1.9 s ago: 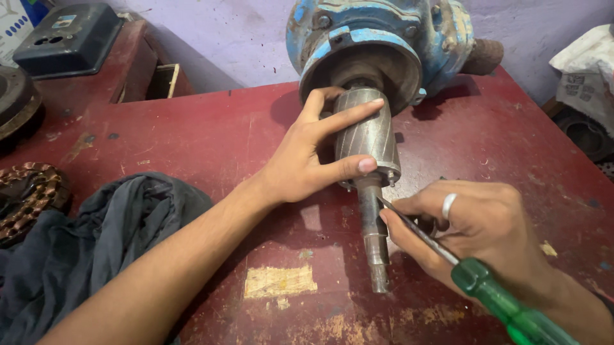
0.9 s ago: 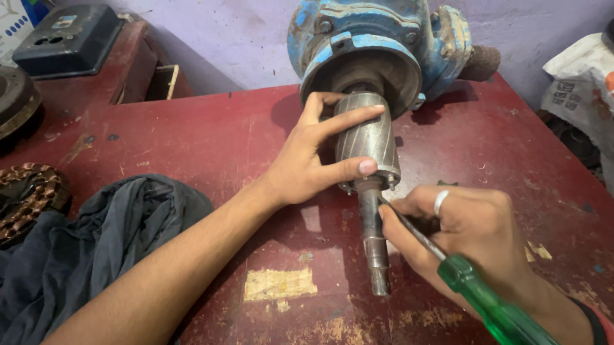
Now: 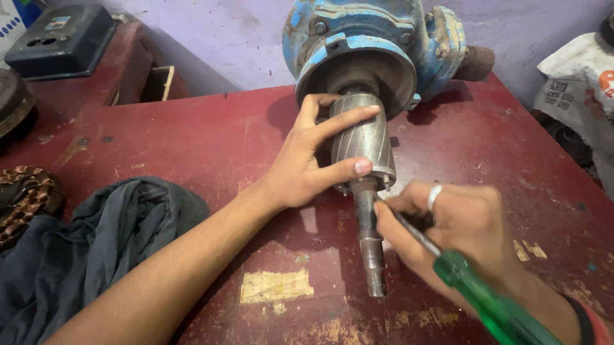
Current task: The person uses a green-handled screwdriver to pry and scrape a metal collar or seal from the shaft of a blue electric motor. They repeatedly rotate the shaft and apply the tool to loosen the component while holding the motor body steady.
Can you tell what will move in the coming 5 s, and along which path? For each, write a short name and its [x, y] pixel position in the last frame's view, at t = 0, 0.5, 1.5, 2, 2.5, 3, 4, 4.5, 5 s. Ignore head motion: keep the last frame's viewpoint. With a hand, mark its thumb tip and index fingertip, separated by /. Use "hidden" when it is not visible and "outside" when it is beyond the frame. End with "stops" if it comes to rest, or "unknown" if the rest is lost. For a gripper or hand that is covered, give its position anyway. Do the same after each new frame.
green-handled screwdriver: [452, 267] [445, 253] [445, 263] [457, 252] [473, 247] [483, 233] [501, 205] [484, 215] [495, 212]
left hand: [366, 172]/[372, 114] [365, 173]/[371, 114] [367, 170]/[372, 111] [367, 173]/[375, 113] [343, 208]/[372, 107] [340, 201]/[375, 107] [337, 198]/[374, 107] stops
right hand: [381, 209]/[391, 215] [380, 202]/[389, 204] [376, 209]/[385, 208] [386, 203]/[395, 205] [389, 205]/[392, 197] [389, 201]/[391, 192] [391, 199]/[387, 192] [388, 201]/[385, 195] [387, 202]/[388, 197]

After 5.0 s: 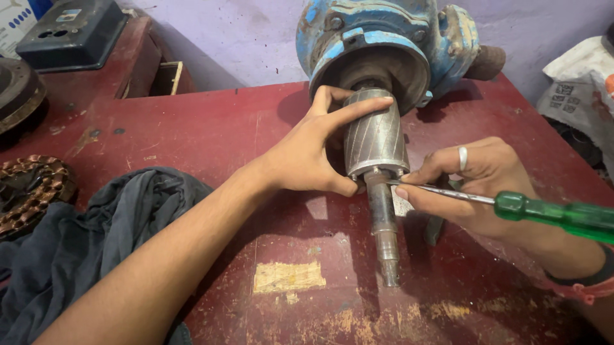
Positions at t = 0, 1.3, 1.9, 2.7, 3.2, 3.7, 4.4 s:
green-handled screwdriver: [510, 206] [498, 218] [491, 242] [487, 283] [484, 268] [474, 244] [482, 259]
right hand: [402, 196]/[403, 191] [405, 195]/[405, 194] [396, 199]/[398, 198] [391, 214]/[401, 219] [392, 206]/[403, 212] [395, 194]/[404, 198] [391, 197]/[396, 200]

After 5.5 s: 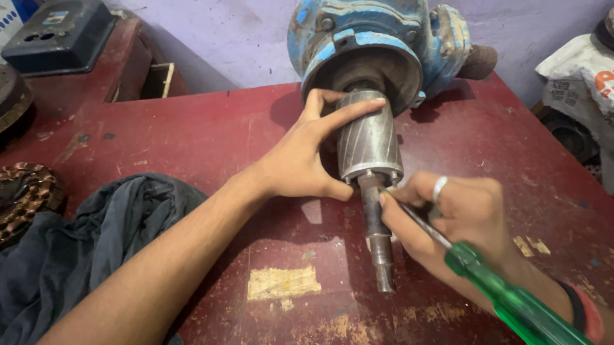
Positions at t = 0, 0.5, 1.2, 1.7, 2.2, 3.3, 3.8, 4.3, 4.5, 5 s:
green-handled screwdriver: [463, 260] [464, 244] [463, 263] [465, 268] [460, 250] [475, 246] [476, 261] [476, 262] [473, 246] [476, 237]
left hand: [346, 195]/[383, 102] [347, 196]/[382, 104] [354, 205]/[385, 94] [371, 193]/[388, 99] [358, 185]/[399, 114] [359, 184]/[399, 110] [360, 184]/[401, 116] [358, 186]/[399, 117] stops

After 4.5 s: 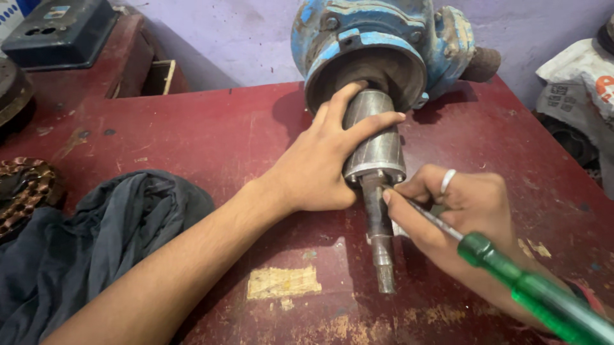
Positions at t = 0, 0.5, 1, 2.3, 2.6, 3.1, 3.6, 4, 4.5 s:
green-handled screwdriver: [475, 249] [478, 240] [483, 253] [475, 255] [474, 252] [476, 247] [480, 261] [471, 244] [474, 253]

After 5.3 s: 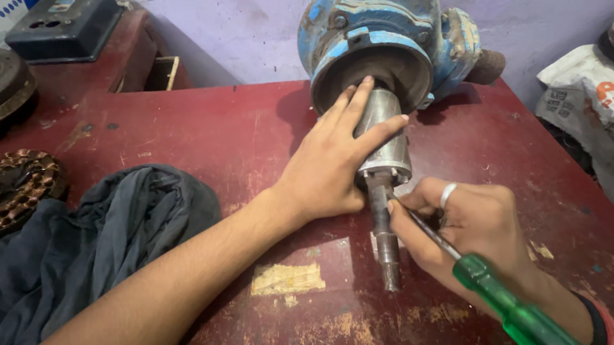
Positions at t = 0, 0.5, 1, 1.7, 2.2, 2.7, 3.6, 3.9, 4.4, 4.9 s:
green-handled screwdriver: [471, 272] [468, 251] [475, 266] [473, 249] [476, 260] [469, 273] [474, 282] [474, 283] [474, 250] [482, 289]
left hand: [366, 185]/[404, 115] [373, 188]/[406, 117] [367, 187]/[405, 135] stops
right hand: [395, 201]/[408, 204] [394, 197]/[405, 199] [389, 197]/[400, 204] [398, 195]/[407, 202] [391, 196]/[403, 200] [394, 203]/[406, 205] [391, 208]/[404, 212] [391, 204]/[404, 208] [400, 202]/[412, 211] [390, 213]/[405, 221]

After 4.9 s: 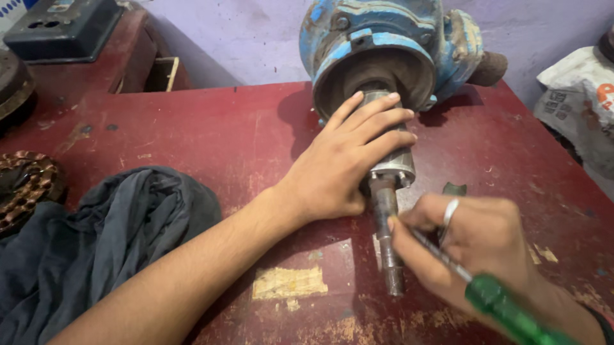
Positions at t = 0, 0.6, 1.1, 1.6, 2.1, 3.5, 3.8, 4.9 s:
green-handled screwdriver: [485, 292] [484, 302] [475, 283] [481, 280] [481, 301] [508, 154] [478, 164] [463, 181]
left hand: [363, 191]/[408, 138] [360, 190]/[407, 137] [365, 191]/[408, 139] [362, 190]/[408, 138] [363, 190]/[405, 140] [372, 198]/[414, 143] [375, 191]/[414, 143] [385, 191]/[408, 143]
right hand: [392, 216]/[407, 223] [393, 220]/[406, 222] [393, 215]/[408, 225] [394, 212]/[412, 224] [400, 225]/[415, 230] [504, 178]/[537, 186] [517, 176]/[533, 184] [453, 245]/[430, 223]

